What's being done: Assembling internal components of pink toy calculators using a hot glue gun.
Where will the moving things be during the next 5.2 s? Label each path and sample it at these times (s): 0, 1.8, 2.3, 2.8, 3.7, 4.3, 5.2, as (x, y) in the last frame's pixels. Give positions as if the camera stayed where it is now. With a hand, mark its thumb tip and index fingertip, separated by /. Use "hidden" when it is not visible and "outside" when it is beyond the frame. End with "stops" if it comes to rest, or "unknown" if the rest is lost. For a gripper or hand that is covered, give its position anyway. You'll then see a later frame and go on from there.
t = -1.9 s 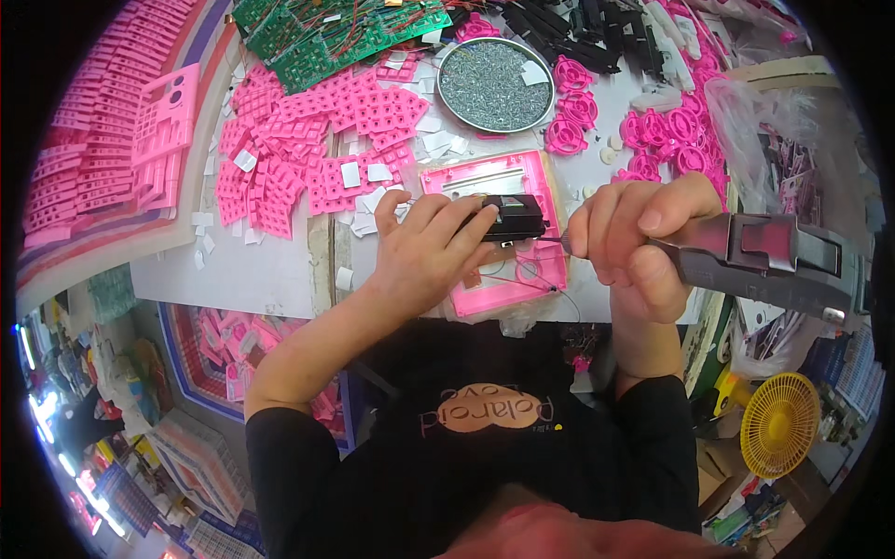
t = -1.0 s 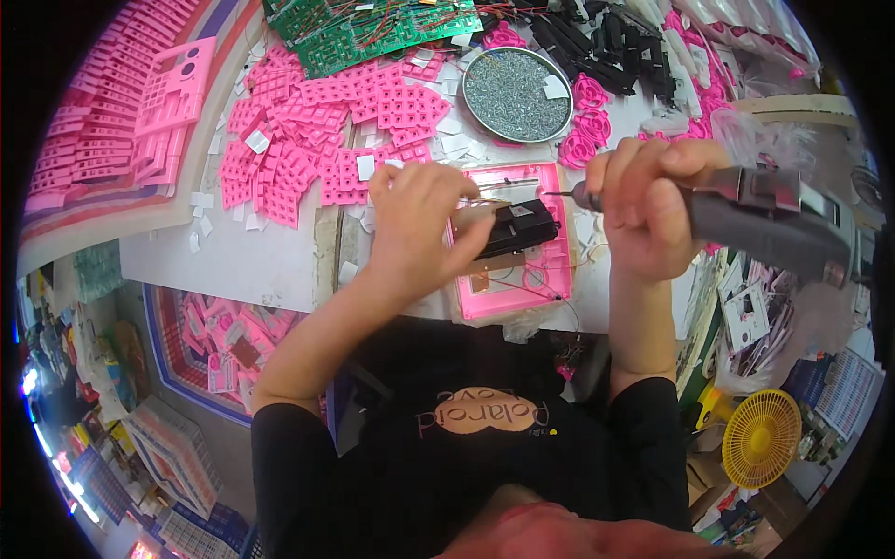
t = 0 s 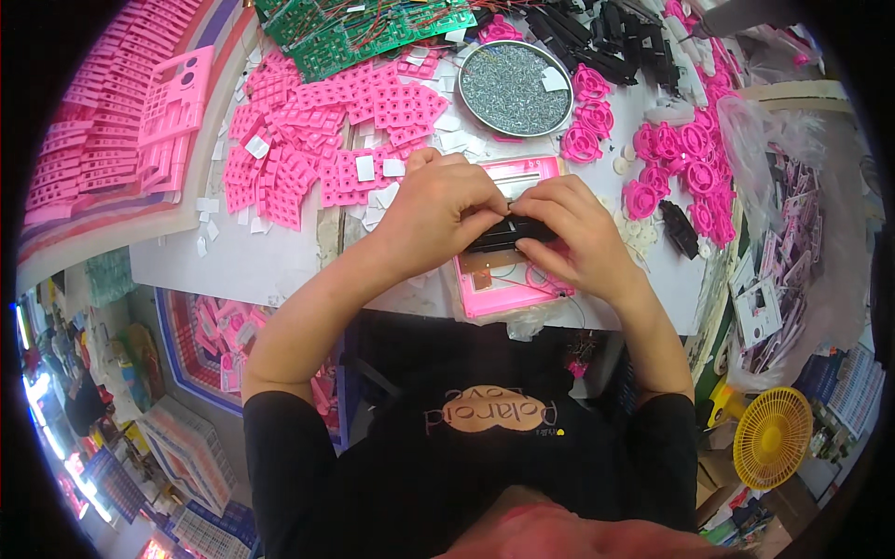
gray electric screwdriver: (741, 14) (723, 9) (709, 253) (685, 264) (672, 268) (740, 62) (740, 62)
black plastic roller mechanism: (506, 232) (521, 225) (507, 230) (502, 235) (498, 235) (512, 216) (496, 180)
left hand: (490, 217)/(492, 211) (501, 244)/(487, 213) (494, 260)/(489, 218) (495, 263)/(489, 224) (493, 263)/(491, 228) (492, 248)/(469, 186) (495, 245)/(488, 188)
right hand: (525, 245)/(521, 206) (701, 16)/outside (590, 251)/(599, 188) (542, 261)/(556, 208) (503, 267)/(512, 229) (542, 234)/(532, 198) (538, 193)/(522, 165)

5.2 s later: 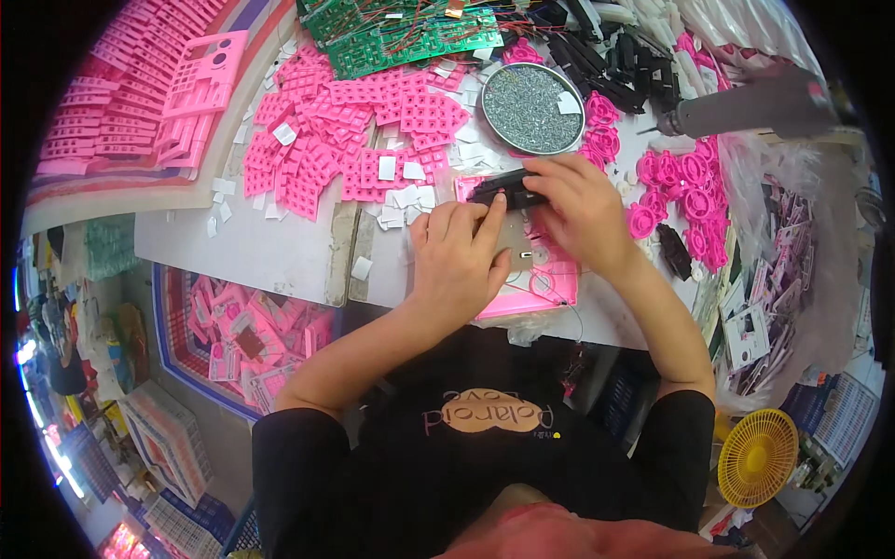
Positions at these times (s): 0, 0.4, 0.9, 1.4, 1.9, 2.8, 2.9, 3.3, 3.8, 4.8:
gray electric screwdriver: (748, 109) (748, 109) (748, 109) (748, 109) (640, 6) (755, 300) (765, 275) (695, 173) (545, 165) (545, 165)
black plastic roller mechanism: (509, 191) (511, 195) (537, 197) (530, 199) (530, 199) (530, 199) (530, 199) (531, 200) (434, 203) hidden
pink toy panel with circuit board: (520, 249) (520, 249) (520, 249) (520, 249) (520, 249) (520, 249) (520, 249) (520, 249) (471, 246) hidden
left hand: (502, 254)/(501, 198) (496, 254)/(499, 199) (524, 187)/(520, 169) (539, 117)/(535, 117) (535, 151)/(531, 150) (548, 261)/(550, 252) (538, 245)/(543, 220) (515, 233)/(527, 211) (431, 229)/(434, 168) (454, 370)/(455, 354)
right hand: (545, 208)/(534, 180) (545, 218)/(534, 189) (549, 213)/(551, 187) (738, 75)/(747, 59) (636, 19)/outside (647, 286)/(664, 243) (657, 246)/(676, 219) (572, 166)/(590, 154) (665, 142)/(660, 114) (560, 253)/(565, 245)

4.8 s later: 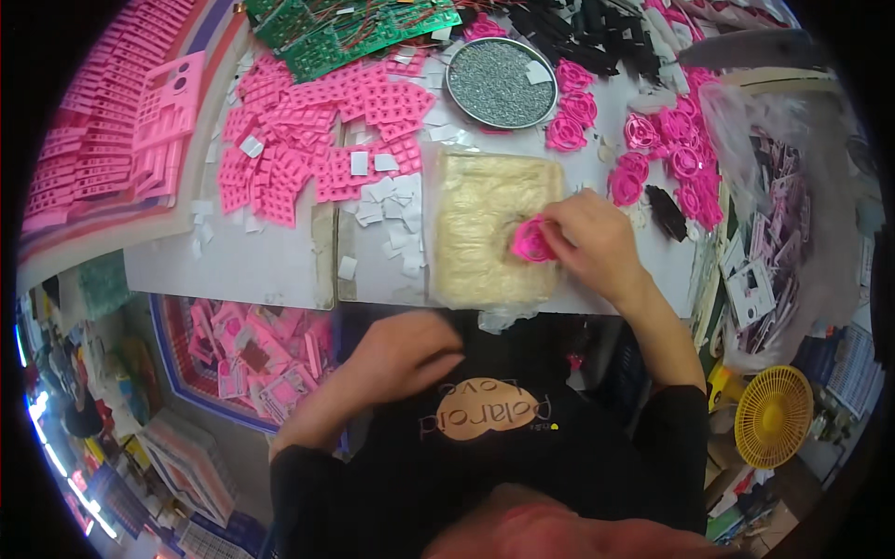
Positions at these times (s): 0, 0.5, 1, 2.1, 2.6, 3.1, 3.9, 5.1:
dark pink round knob: (533, 240) (523, 236) (513, 244) stops
blue crate of pink toy panels: (245, 356) (245, 356) (253, 346) (233, 360) (235, 361) (237, 347) (297, 478) (297, 478)
pink toy front panel: (169, 101) (169, 101) (169, 101) (169, 101) (169, 101) (169, 101) (169, 101) (119, 116)
left hand: (453, 359)/(452, 342) (507, 312)/(517, 266) (366, 389)/(356, 384) (331, 391)/(311, 391) (373, 370)/(380, 368) (349, 376)/(363, 365) (319, 52)/(305, 50) (116, 145)/(105, 134)
right hand: (547, 227)/(551, 218) (537, 226)/(539, 206) (430, 376)/(413, 361) (338, 303)/(326, 302) (363, 295)/(354, 288) (356, 283)/(359, 279) (449, 382)/(426, 364) (576, 279)/(577, 264)

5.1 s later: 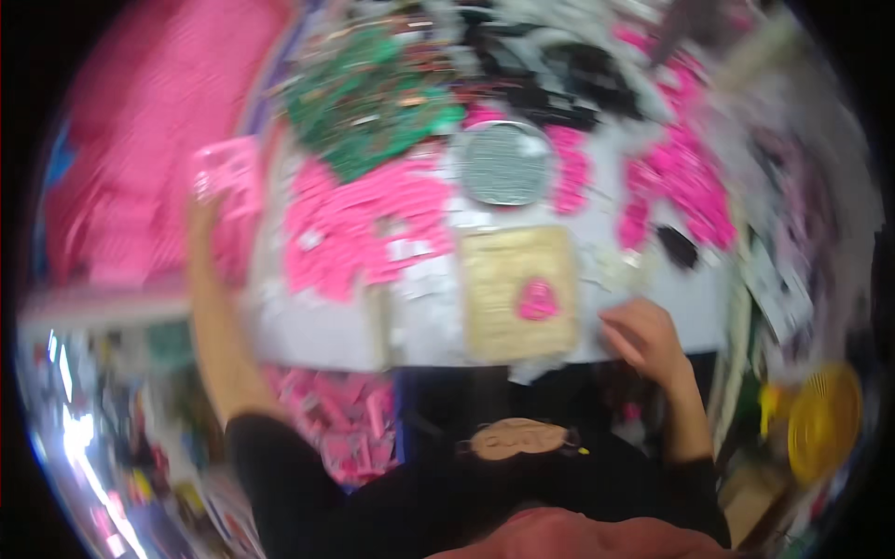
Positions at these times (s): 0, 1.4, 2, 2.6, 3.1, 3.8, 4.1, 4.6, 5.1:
pink toy front panel: (228, 175) (480, 261) (512, 275) (519, 267) (506, 287) (511, 290) (507, 286) (495, 294) (478, 272)
cartoon-printed faceplate with clear cover: hidden hidden (510, 277) (473, 284) (491, 302) (501, 307) (497, 305) (488, 310) (475, 285)
left hand: (226, 198)/(214, 186) (442, 293)/(449, 267) (471, 292)/(469, 264) (482, 320)/(390, 251) (495, 323)/(433, 254) (515, 325)/(449, 264) (505, 324)/(443, 264) (495, 325)/(433, 266) (418, 273)/(429, 254)
right hand: (609, 332)/(608, 317) (824, 227)/(817, 209) (542, 296)/(543, 242) (542, 296)/(553, 240) (514, 320)/(529, 253) (517, 331)/(522, 259) (512, 326)/(525, 255) (513, 321)/(513, 257) (522, 347)/(514, 294)

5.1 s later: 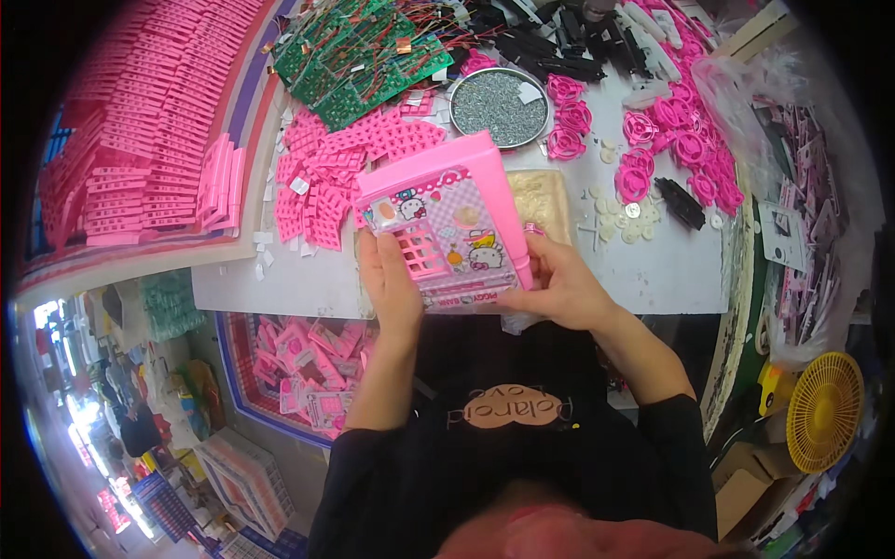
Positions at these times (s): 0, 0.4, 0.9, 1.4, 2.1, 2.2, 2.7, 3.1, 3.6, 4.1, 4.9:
pink toy front panel: (445, 224) (435, 218) (450, 236) (486, 224) (515, 232) (521, 240) (507, 233) stops
cartoon-printed faceplate with clear cover: (442, 238) (431, 234) (443, 251) (482, 235) hidden hidden hidden hidden hidden hidden hidden
left hand: (379, 231)/(390, 210) (362, 233)/(385, 213) (359, 216)/(389, 207) (399, 217)/(437, 230) (445, 259)/(471, 239) (447, 284)/(477, 263) (512, 296)/(521, 253) (508, 291)/(524, 252) (539, 306)/(539, 311) (521, 296)/(520, 263) (513, 231)/(510, 207)
right hand: (500, 302)/(486, 245) (502, 306)/(491, 250) (498, 303)/(491, 276) (523, 290)/(516, 261) (574, 235)/(553, 191) (559, 261)/(547, 196) (613, 207)/(611, 173) (610, 243)/(605, 223) (555, 306)/(552, 280) (539, 242)/(539, 231) (537, 242)/(540, 224)

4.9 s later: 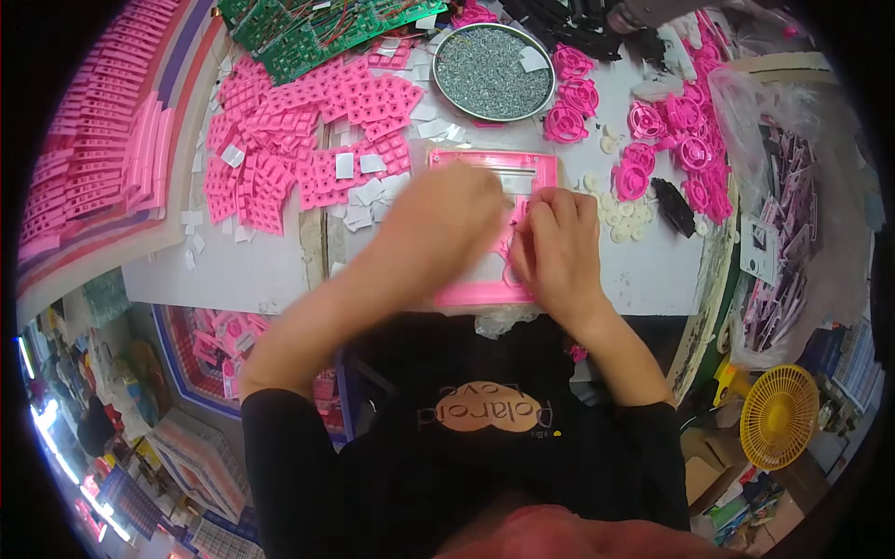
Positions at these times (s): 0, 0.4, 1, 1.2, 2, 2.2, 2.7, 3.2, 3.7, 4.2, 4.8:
gray electric screwdriver: (650, 11) (692, 77) (743, 284) (738, 332) (647, 263) (636, 255) (769, 197) (772, 160) (740, 50) stops
pink keypad button sheet: hidden hidden hidden hidden hidden hidden hidden (347, 118) (375, 131) (361, 217) (344, 241)
left hand: (497, 221)/(496, 192) (502, 79)/(489, 73) (516, 283)/(509, 281) (514, 285)/(519, 279) (503, 275)/(503, 262) (503, 274)/(505, 267) (365, 105)/(362, 87) (362, 118)/(358, 99) (362, 141)/(367, 120) (331, 215)/(323, 210) (340, 238)/(310, 234)
right hand: (521, 233)/(528, 214) (686, 40)/(698, 18) (650, 305)/(660, 212) (609, 343)/(639, 281) (525, 253)/(545, 230) (514, 254)/(529, 229) (664, 194)/(677, 145) (681, 149)/(689, 96) (628, 198)/(694, 164) (420, 229)/(413, 216) (397, 251)/(354, 231)

